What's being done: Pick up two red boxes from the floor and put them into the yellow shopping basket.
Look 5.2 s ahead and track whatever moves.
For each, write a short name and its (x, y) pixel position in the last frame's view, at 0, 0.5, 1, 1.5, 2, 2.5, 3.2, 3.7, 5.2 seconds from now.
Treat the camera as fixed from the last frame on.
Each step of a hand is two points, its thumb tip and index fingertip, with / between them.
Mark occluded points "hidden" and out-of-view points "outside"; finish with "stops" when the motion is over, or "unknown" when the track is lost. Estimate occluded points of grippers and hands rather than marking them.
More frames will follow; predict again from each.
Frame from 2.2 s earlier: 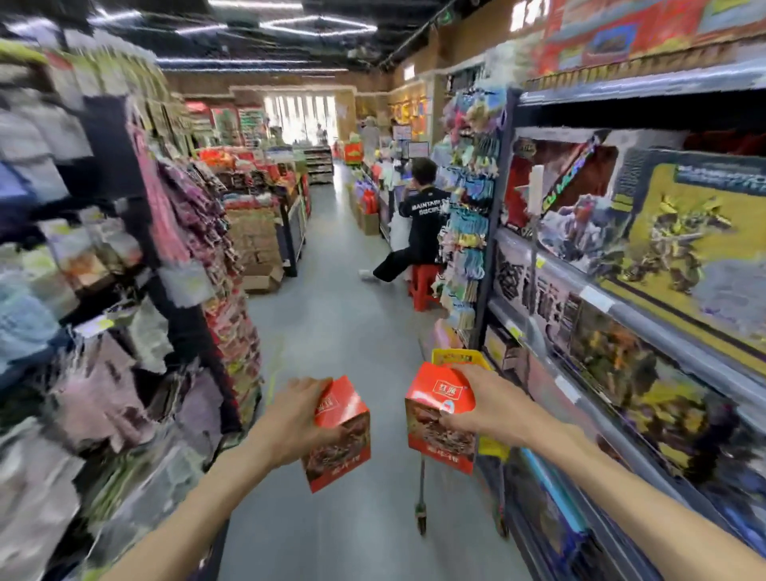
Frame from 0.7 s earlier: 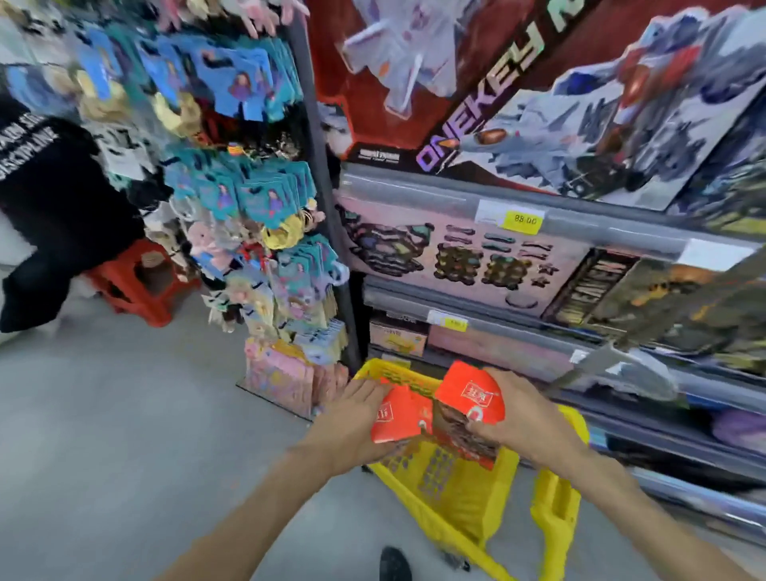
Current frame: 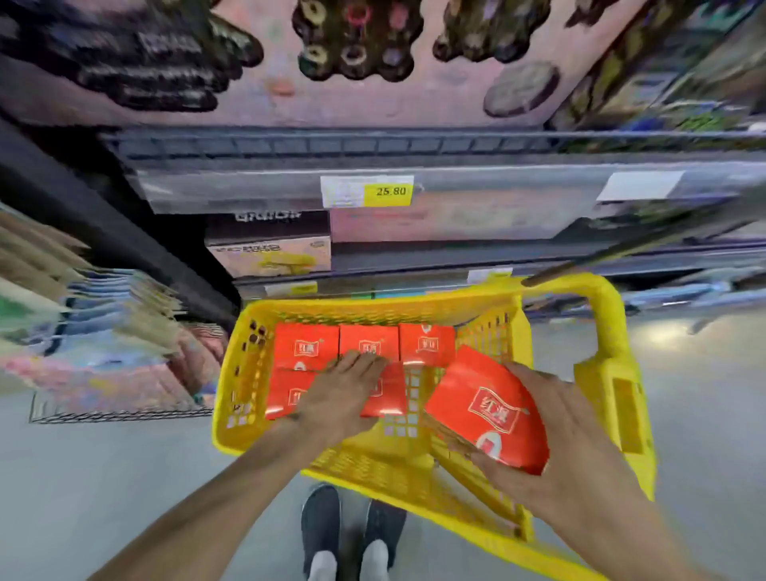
red box: (377, 393) (367, 393) (361, 393) (360, 392) (374, 416) hidden hidden hidden hidden
red box: (488, 413) (436, 386) (412, 387) (406, 391) (429, 409) hidden hidden hidden hidden
left hand: (379, 420)/(386, 358) (352, 429)/(357, 369) (350, 421)/(360, 365) (351, 420)/(359, 364) (393, 404)/(404, 341) unknown
right hand: (473, 467)/(501, 364) (432, 430)/(457, 348) (432, 413)/(417, 358) (429, 416)/(414, 374) (446, 428)/(452, 366) unknown

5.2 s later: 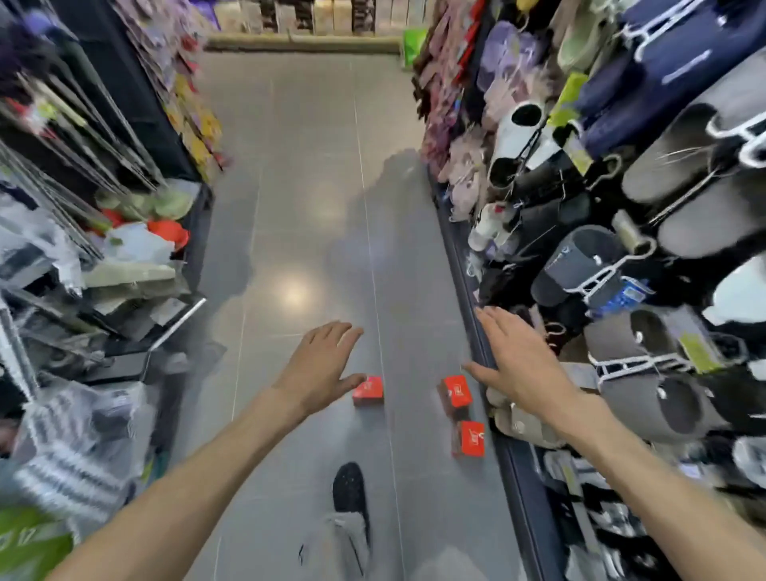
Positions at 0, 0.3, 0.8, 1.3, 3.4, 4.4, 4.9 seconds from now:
red box: (455, 394) (455, 394) (455, 394) (453, 393) outside hidden hidden
left hand: (364, 374)/(358, 329) (369, 378)/(369, 345) (365, 403)/(371, 371) (363, 398)/(366, 374) unknown
right hand: (467, 370)/(487, 316) (445, 352)/(458, 316) (430, 393)/(442, 370) (438, 390)/(453, 370) unknown

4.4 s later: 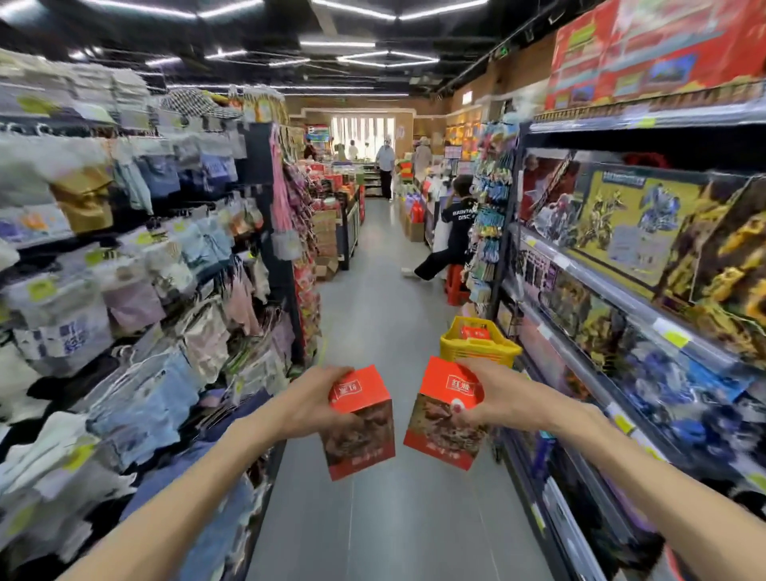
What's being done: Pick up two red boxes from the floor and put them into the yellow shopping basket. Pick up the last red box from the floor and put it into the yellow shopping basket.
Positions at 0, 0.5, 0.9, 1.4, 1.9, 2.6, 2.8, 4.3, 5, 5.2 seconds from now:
red box: (358, 422) (357, 292) (355, 245) (383, 226) (423, 225) (475, 260) (482, 277) (490, 327) (486, 300) hidden
red box: (446, 413) (412, 290) (397, 246) (417, 227) (446, 225) (479, 255) (483, 272) (493, 327) (487, 304) hidden
left hand: (363, 420)/(352, 383) (363, 284)/(356, 262) (359, 239)/(357, 223) (385, 221)/(387, 210) (423, 224)/(431, 215) (469, 261)/(489, 256) (475, 277)/(494, 277) (481, 328)/(500, 324) (483, 301)/(501, 300) (475, 283)/(493, 282)
right hand: (453, 421)/(454, 382) (411, 288)/(414, 269) (395, 242)/(401, 230) (414, 223)/(421, 216) (441, 221)/(453, 215) (476, 258)/(496, 257) (479, 277)/(499, 279) (485, 339)/(501, 336) (481, 315)/(496, 322) (475, 284)/(491, 296)

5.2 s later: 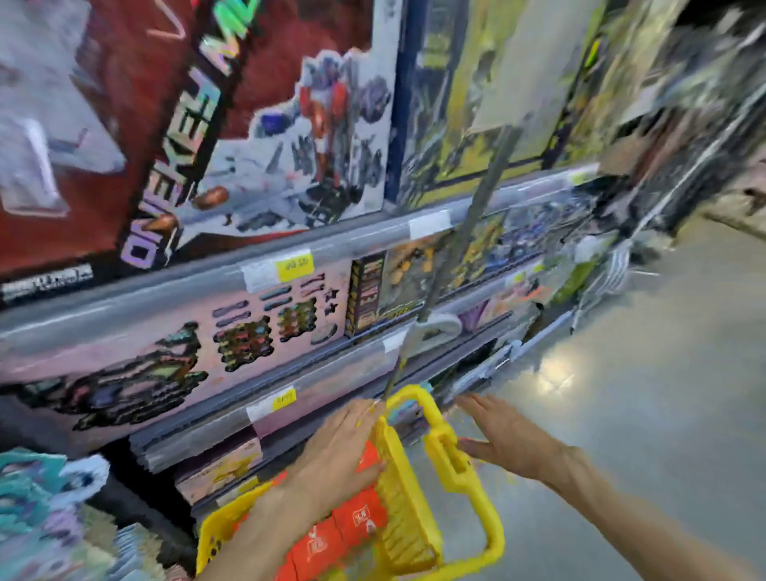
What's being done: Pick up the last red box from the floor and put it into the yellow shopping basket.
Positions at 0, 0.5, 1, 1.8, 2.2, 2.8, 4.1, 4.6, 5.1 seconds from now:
left hand: (388, 467)/(384, 403) (752, 406)/(740, 342) outside outside outside outside (756, 381)/(751, 379) outside outside
right hand: (453, 440)/(455, 395) outside outside outside outside outside outside outside outside

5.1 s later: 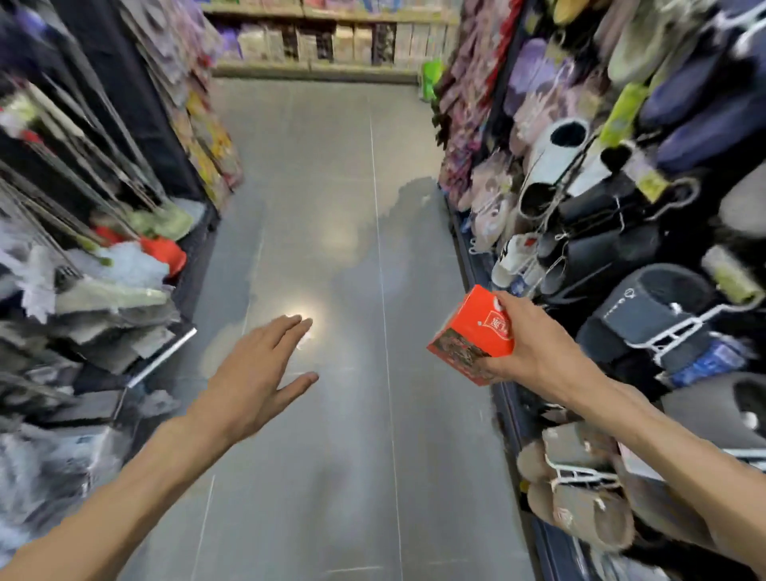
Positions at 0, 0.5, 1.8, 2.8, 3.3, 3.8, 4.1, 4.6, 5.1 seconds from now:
red box: (473, 337) outside hidden hidden hidden hidden hidden hidden hidden
left hand: (316, 374)/(307, 324) outside unknown
right hand: (476, 368)/(490, 325) outside unknown

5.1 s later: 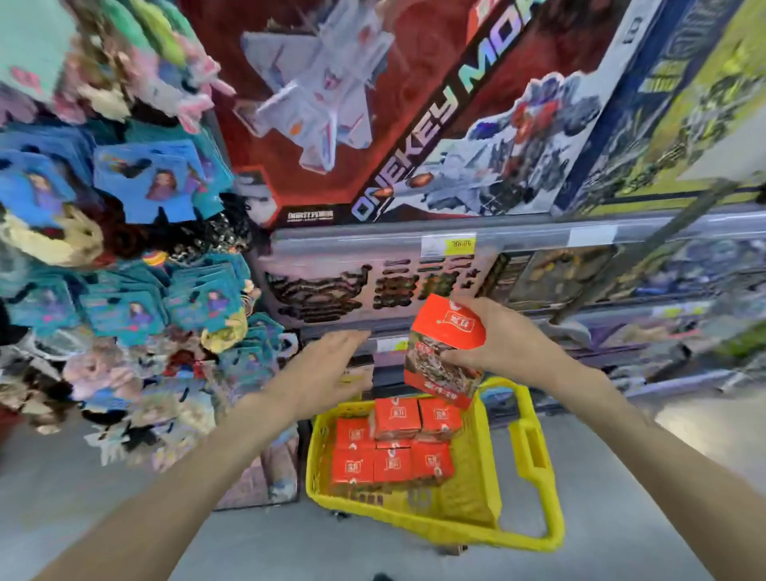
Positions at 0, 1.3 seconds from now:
red box: (445, 350) (351, 415)
left hand: (374, 377)/(369, 325) (331, 450)/(317, 413)
right hand: (442, 358)/(455, 298) (353, 436)/(352, 395)

